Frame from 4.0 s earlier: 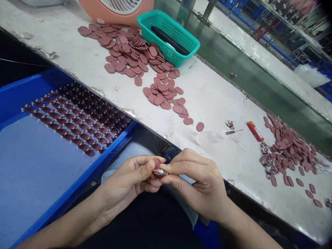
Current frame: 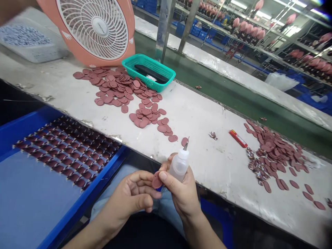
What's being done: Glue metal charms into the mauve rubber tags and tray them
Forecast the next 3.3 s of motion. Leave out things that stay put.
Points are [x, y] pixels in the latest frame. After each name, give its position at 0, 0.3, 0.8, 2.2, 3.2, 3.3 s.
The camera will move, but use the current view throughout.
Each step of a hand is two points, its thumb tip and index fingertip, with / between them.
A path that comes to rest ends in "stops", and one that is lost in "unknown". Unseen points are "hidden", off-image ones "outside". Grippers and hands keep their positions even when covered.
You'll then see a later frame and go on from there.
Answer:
clear glue bottle: [178, 167] [174, 168] [190, 174] [200, 204] [204, 198] [202, 196]
mauve rubber tag: [157, 181] [151, 178] [137, 172] [150, 182] stops
left hand: [155, 194]/[155, 180] [157, 183]/[151, 170] [144, 168]/[143, 162] [152, 182]/[155, 170] stops
right hand: [160, 173]/[168, 162] [154, 180]/[161, 166] [183, 181]/[191, 163] [205, 216]/[192, 187] [199, 214]/[196, 183] [196, 211]/[194, 182]

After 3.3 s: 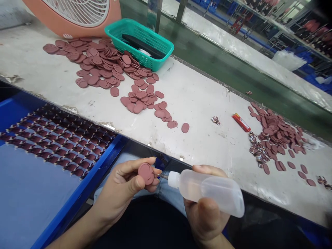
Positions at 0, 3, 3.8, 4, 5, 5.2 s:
clear glue bottle: [209, 191] [191, 100] stops
mauve rubber tag: [146, 174] hidden hidden [161, 171] [154, 180] [153, 179]
small metal charm: hidden [198, 120] [219, 144] [209, 161] [162, 180] [161, 181]
right hand: [200, 204]/[196, 172] [198, 123]/[199, 119] [219, 147]/[215, 147] [211, 161]/[202, 151] [164, 189]/[157, 180] [163, 189]/[158, 180]

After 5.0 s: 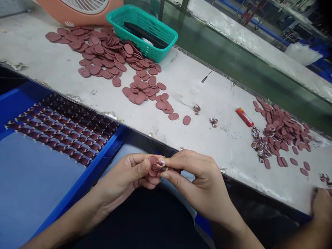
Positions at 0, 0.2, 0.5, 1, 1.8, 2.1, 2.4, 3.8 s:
mauve rubber tag: [153, 165] [153, 165] [153, 165] [148, 185] [148, 179] [147, 188] [147, 183] [140, 163]
small metal charm: [161, 165] [160, 166] [159, 169] [156, 209] [156, 193] [154, 212] [153, 201] [145, 163]
left hand: [153, 162]/[164, 165] [153, 160]/[162, 167] [155, 161]/[162, 166] [152, 196]/[163, 176] [152, 181]/[160, 174] [150, 204]/[160, 180] [150, 190]/[158, 177] [131, 160]/[155, 161]
right hand: [162, 174]/[156, 165] [162, 173]/[157, 165] [163, 175]/[155, 167] [163, 204]/[152, 193] [164, 197]/[154, 186] [163, 211]/[149, 194] [161, 199]/[151, 191] [148, 169]/[142, 165]

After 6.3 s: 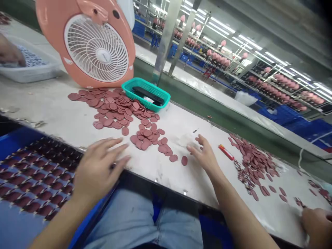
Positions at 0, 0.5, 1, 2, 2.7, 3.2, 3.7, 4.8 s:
clear glue bottle: [186, 140] [186, 140] [186, 140] [186, 140] [226, 204] [225, 234] [221, 234] [227, 228]
mauve rubber tag: hidden [146, 144] [152, 159] [165, 217] [161, 204] [165, 209] stops
small metal charm: hidden hidden [213, 123] hidden [203, 143] stops
left hand: [126, 155]/[127, 145] [143, 145]/[144, 142] [153, 151]/[153, 159] [167, 211]/[169, 195] [164, 206]/[159, 191] [167, 212]/[163, 196] [165, 212]/[162, 196] [163, 211]/[161, 195]
right hand: [188, 144]/[197, 135] [211, 122]/[213, 120] [213, 120]/[214, 120] [185, 154]/[189, 143] [234, 215]/[216, 184] outside/[205, 209] outside/[199, 211] [229, 245]/[210, 210]

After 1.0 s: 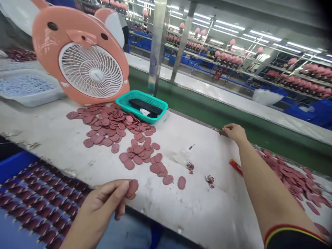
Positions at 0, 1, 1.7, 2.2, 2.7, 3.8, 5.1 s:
clear glue bottle: [183, 156] [183, 156] outside outside outside outside [180, 151]
mauve rubber tag: [132, 188] outside outside outside outside outside hidden
small metal charm: [222, 131] hidden [208, 158] stops
left hand: [132, 180]/[135, 187] outside/[150, 240] outside/[132, 239] outside/[136, 248] outside/[135, 246] outside/[135, 245] unknown
right hand: [221, 128]/[223, 128] [179, 177]/[186, 161] outside/[212, 236] outside outside outside [187, 136]/[187, 131]

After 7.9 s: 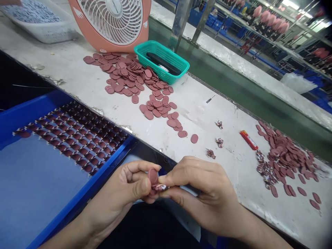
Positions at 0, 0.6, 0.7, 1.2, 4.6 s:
left hand: [154, 181]/[156, 171] [153, 184]/[156, 173] [152, 183]/[155, 174] [147, 178]/[154, 174] [107, 125]/[108, 115]
right hand: [161, 192]/[158, 188] [160, 194]/[157, 192] [159, 194]/[156, 190] [159, 192]/[155, 177] [197, 121]/[220, 112]

